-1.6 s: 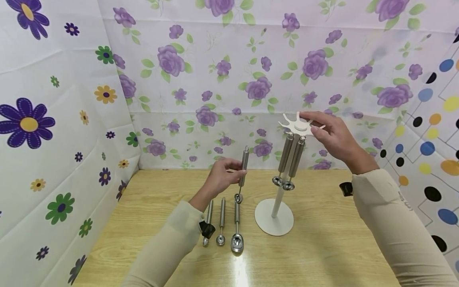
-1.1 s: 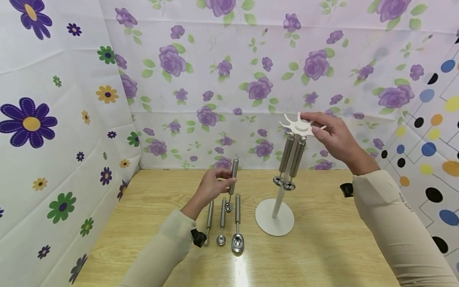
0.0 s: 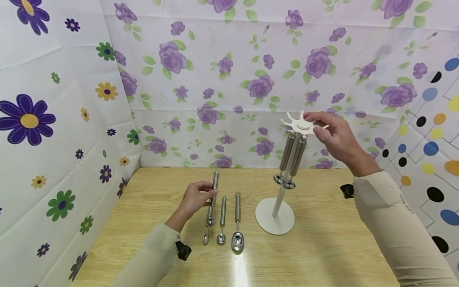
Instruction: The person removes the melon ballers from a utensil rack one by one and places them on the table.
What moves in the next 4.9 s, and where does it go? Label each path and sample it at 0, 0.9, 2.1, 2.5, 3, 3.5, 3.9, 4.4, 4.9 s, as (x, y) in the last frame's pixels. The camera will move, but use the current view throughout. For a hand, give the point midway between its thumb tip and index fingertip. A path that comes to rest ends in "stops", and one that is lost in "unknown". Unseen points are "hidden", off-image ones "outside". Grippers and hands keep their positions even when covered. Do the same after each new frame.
steel melon baller: (214, 197) (205, 205) (196, 213) (196, 216) (198, 217) (199, 216) (207, 211) stops
left hand: (214, 188) (205, 197) (198, 205) (198, 207) (199, 210) (198, 207) (207, 196) (229, 186) (245, 179)

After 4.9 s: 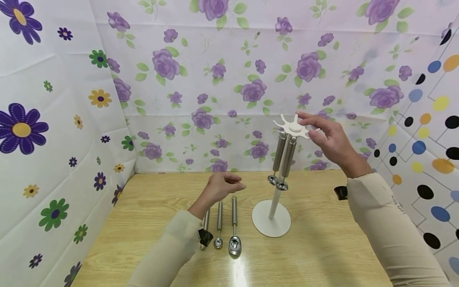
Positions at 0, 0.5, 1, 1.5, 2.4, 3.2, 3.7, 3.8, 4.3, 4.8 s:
steel melon baller: (278, 158) (278, 158) (278, 158) (279, 158) (270, 157) (253, 174) (242, 182) (240, 184) (234, 189) (228, 193)
left hand: (240, 182) (253, 175) (268, 165) (276, 164) (268, 164) (251, 178) (241, 185) (239, 186) (233, 190) (227, 193)

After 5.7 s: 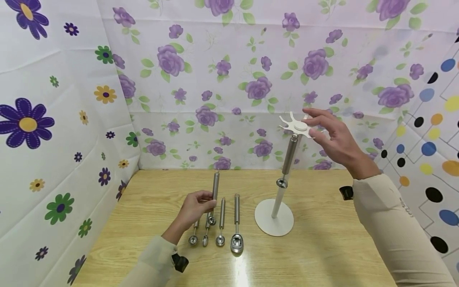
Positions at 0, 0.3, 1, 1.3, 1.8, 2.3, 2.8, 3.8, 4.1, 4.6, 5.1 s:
steel melon baller: (214, 199) (210, 198) (199, 202) (193, 206) (187, 212) (184, 216) stops
left hand: (214, 197) (210, 198) (198, 202) (193, 205) (187, 209) (184, 214) (184, 216) (183, 218) (182, 209) (197, 195) (211, 188)

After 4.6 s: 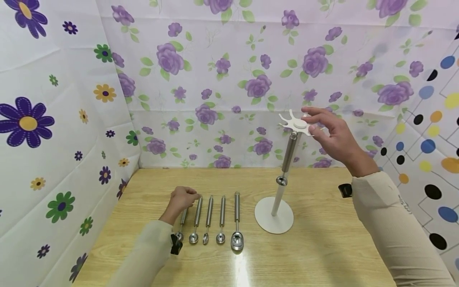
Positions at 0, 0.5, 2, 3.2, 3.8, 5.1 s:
steel melon baller: (288, 158) (288, 158) (288, 158) (286, 160) (271, 164) (221, 188)
left hand: (197, 193) (211, 187) (263, 172) (280, 169) (268, 172) (220, 190)

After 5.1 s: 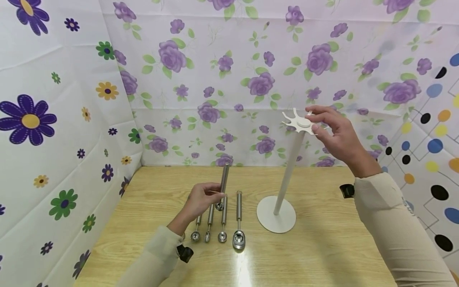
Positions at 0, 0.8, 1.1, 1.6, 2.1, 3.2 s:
steel melon baller: (223, 187) (197, 194) (188, 199) (176, 204) (170, 214) (169, 217)
left hand: (222, 189) (197, 197) (188, 201) (176, 206) (168, 213) (168, 217)

